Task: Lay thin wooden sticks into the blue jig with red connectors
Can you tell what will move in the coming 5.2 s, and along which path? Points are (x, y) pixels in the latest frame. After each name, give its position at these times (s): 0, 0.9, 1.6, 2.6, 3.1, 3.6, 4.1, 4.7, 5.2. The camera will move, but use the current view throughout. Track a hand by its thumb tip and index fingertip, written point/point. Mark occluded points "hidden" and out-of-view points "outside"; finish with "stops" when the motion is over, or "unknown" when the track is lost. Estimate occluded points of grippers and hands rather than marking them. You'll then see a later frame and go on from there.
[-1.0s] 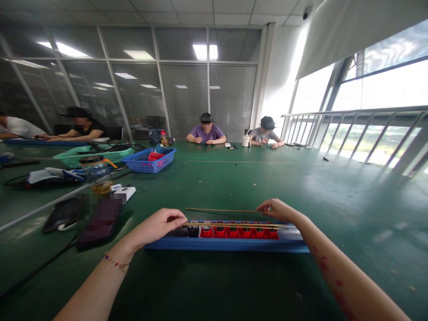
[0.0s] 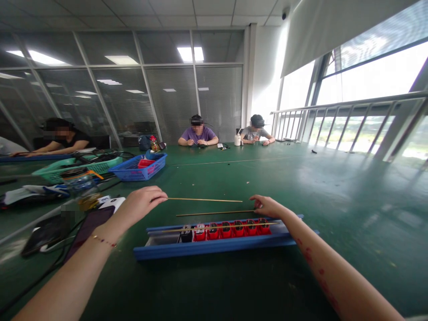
thin wooden stick: (216, 213) (216, 213) (216, 213) (218, 212) (220, 203) (221, 216) (221, 222) (222, 223) (226, 219)
thin wooden stick: (203, 200) (217, 212) (217, 212) (218, 212) (220, 203) (221, 220) (221, 226) (223, 226) (225, 227)
thin wooden stick: (219, 226) (219, 226) (208, 202) (218, 213) (220, 203) (221, 218) (221, 224) stops
left hand: (167, 199)/(168, 200) (189, 217)/(189, 221) (163, 199)/(165, 199) (181, 215)/(187, 216) (183, 208)/(186, 206) (180, 217)/(182, 216) (182, 224)/(182, 228) stops
right hand: (257, 212)/(250, 200) (257, 210)/(250, 211) (257, 211)/(249, 194) (256, 211)/(250, 210) (260, 204)/(257, 205) (267, 213)/(262, 213) (263, 217)/(263, 219) (264, 218)/(268, 224) (269, 210)/(272, 218)

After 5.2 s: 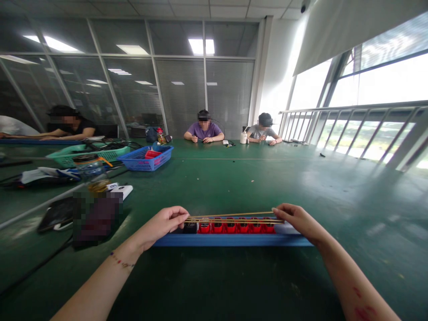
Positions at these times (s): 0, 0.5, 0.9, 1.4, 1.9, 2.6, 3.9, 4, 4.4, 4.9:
thin wooden stick: (232, 214) (247, 204) (222, 208) (222, 209) (222, 210) (222, 210) (222, 210) (222, 210) (224, 209) (226, 198)
thin wooden stick: (231, 222) (234, 223) (229, 223) (226, 217) (210, 194) (223, 208) (222, 209) (222, 209) (224, 209) (226, 198)
thin wooden stick: (231, 219) (233, 219) (226, 221) (226, 221) (226, 221) (226, 221) (226, 205) (228, 206) (225, 210) (226, 198)
left hand: (189, 215)/(190, 219) (188, 215)/(189, 220) (182, 215)/(183, 221) (180, 214)/(180, 217) (173, 191)/(173, 192) (198, 204)/(198, 207) (192, 202)/(192, 205) (195, 205)/(196, 207) (188, 210)/(195, 210) (188, 201)/(191, 201)
right hand: (276, 209)/(278, 218) (287, 197)/(289, 205) (262, 209)/(260, 209) (263, 212)/(258, 210) (264, 213)/(257, 198) (265, 210)/(257, 211) (265, 211)/(252, 197) (264, 211)/(251, 201) (264, 209)/(255, 210) (266, 202)/(260, 202)

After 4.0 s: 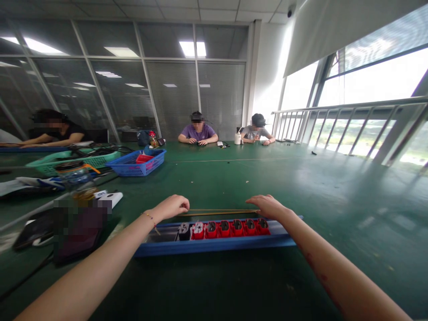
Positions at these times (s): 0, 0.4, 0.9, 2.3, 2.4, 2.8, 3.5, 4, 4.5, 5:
thin wooden stick: (217, 213) (219, 213) (219, 201) (222, 222) (222, 222) (225, 220) (232, 209) (216, 215) stops
thin wooden stick: (217, 212) (219, 213) (219, 201) (222, 225) (222, 225) (224, 226) (229, 226) (224, 225) (205, 205) (217, 207)
thin wooden stick: (221, 210) (219, 214) (219, 201) (222, 223) (222, 223) (223, 223) (227, 223) (218, 225) stops
left hand: (188, 210)/(189, 212) (181, 215)/(188, 215) (180, 206)/(184, 206) (183, 223)/(182, 225) (183, 223)/(183, 225) (183, 223)/(184, 224) (182, 223)/(182, 227) (178, 224)/(177, 229) (156, 197)/(156, 195) (181, 209)/(182, 210)
right hand: (258, 212)/(246, 203) (259, 210)/(250, 211) (259, 203)/(254, 203) (262, 219)/(263, 220) (263, 218)/(265, 223) (266, 215)/(269, 223) (271, 203)/(274, 208) (256, 212)/(251, 212) (257, 213)/(251, 208) (258, 214)/(247, 204)

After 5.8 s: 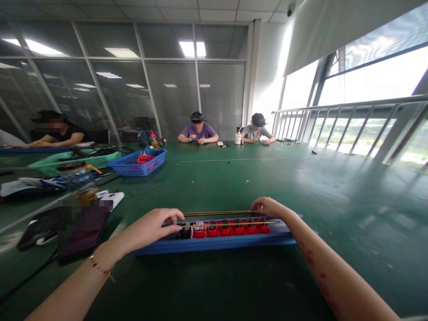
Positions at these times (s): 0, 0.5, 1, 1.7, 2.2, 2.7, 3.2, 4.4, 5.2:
thin wooden stick: (215, 214) (215, 214) (215, 214) (220, 212) (222, 201) (220, 217) (222, 220) (262, 200) (217, 211)
thin wooden stick: (218, 212) (218, 212) (218, 212) (220, 211) (222, 202) (221, 219) (223, 224) (232, 226) (227, 223)
thin wooden stick: (218, 224) (201, 195) (217, 205) (220, 212) (222, 201) (221, 218) (222, 222) (229, 223) (221, 223)
left hand: (182, 227)/(184, 224) (153, 194)/(156, 190) (179, 202)/(179, 203) (184, 216)/(190, 216) (184, 205)/(188, 203) (183, 214)/(184, 216) (186, 221)/(186, 225) (187, 222)/(187, 224) (182, 222)/(183, 226)
right hand: (258, 211)/(252, 212) (259, 212)/(251, 210) (258, 212)/(249, 203) (259, 211)/(253, 211) (264, 202)/(258, 202) (263, 212)/(261, 215) (261, 217)/(260, 218) (305, 189)/(305, 192) (258, 211)/(253, 210)

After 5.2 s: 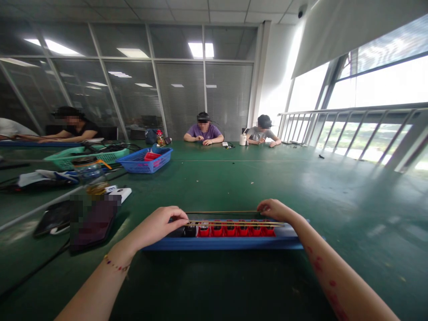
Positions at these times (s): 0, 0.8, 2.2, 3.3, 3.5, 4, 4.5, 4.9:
thin wooden stick: (222, 211) (222, 212) (222, 212) (224, 212) (225, 213) (228, 200) (227, 217) (227, 221)
thin wooden stick: (232, 224) (221, 213) (221, 214) (224, 214) (225, 213) (228, 201) (227, 219) (227, 225)
thin wooden stick: (229, 222) (229, 222) (229, 221) (224, 215) (224, 214) (228, 201) (227, 218) (227, 223)
left hand: (188, 220)/(189, 224) (182, 208)/(182, 210) (181, 215)/(181, 219) (187, 214)/(192, 213) (184, 215)/(191, 214) (190, 204)/(193, 201) (187, 213)/(189, 215) (188, 220)/(187, 223)
right hand: (263, 213)/(257, 212) (268, 209)/(258, 206) (264, 213)/(259, 212) (261, 216)/(258, 213) (263, 215)/(258, 214) (270, 202)/(267, 201) (272, 213)/(269, 215) (269, 219)/(267, 220)

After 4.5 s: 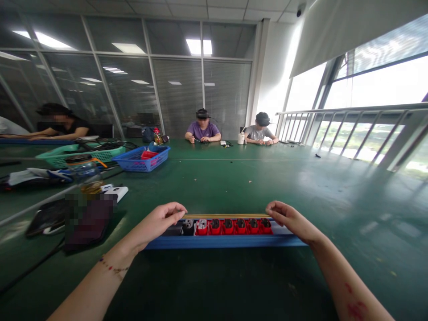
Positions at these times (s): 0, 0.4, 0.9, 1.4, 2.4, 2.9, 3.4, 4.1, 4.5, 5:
thin wooden stick: (225, 215) (225, 219) (227, 219) (228, 219) (229, 219) (243, 210) (244, 208) (221, 213) (222, 210) (222, 210)
thin wooden stick: (225, 218) (225, 223) (227, 223) (228, 223) (229, 225) (230, 225) (230, 224) (224, 213) (209, 196) (220, 210)
left hand: (185, 212)/(187, 213) (186, 218)/(185, 222) (186, 217)/(187, 220) (186, 217)/(186, 221) (186, 221)/(187, 223) (186, 221)/(188, 222) (184, 221)/(181, 228) (175, 208)/(176, 208) (160, 192)/(160, 192) (187, 209)/(184, 211)
right hand: (270, 211)/(267, 213) (267, 217)/(265, 219) (268, 214)/(271, 223) (267, 216)/(276, 227) (270, 216)/(268, 219) (294, 196)/(289, 193) (286, 196)/(283, 193) (258, 213)/(260, 213) (261, 211)/(255, 211) (259, 209)/(254, 210)

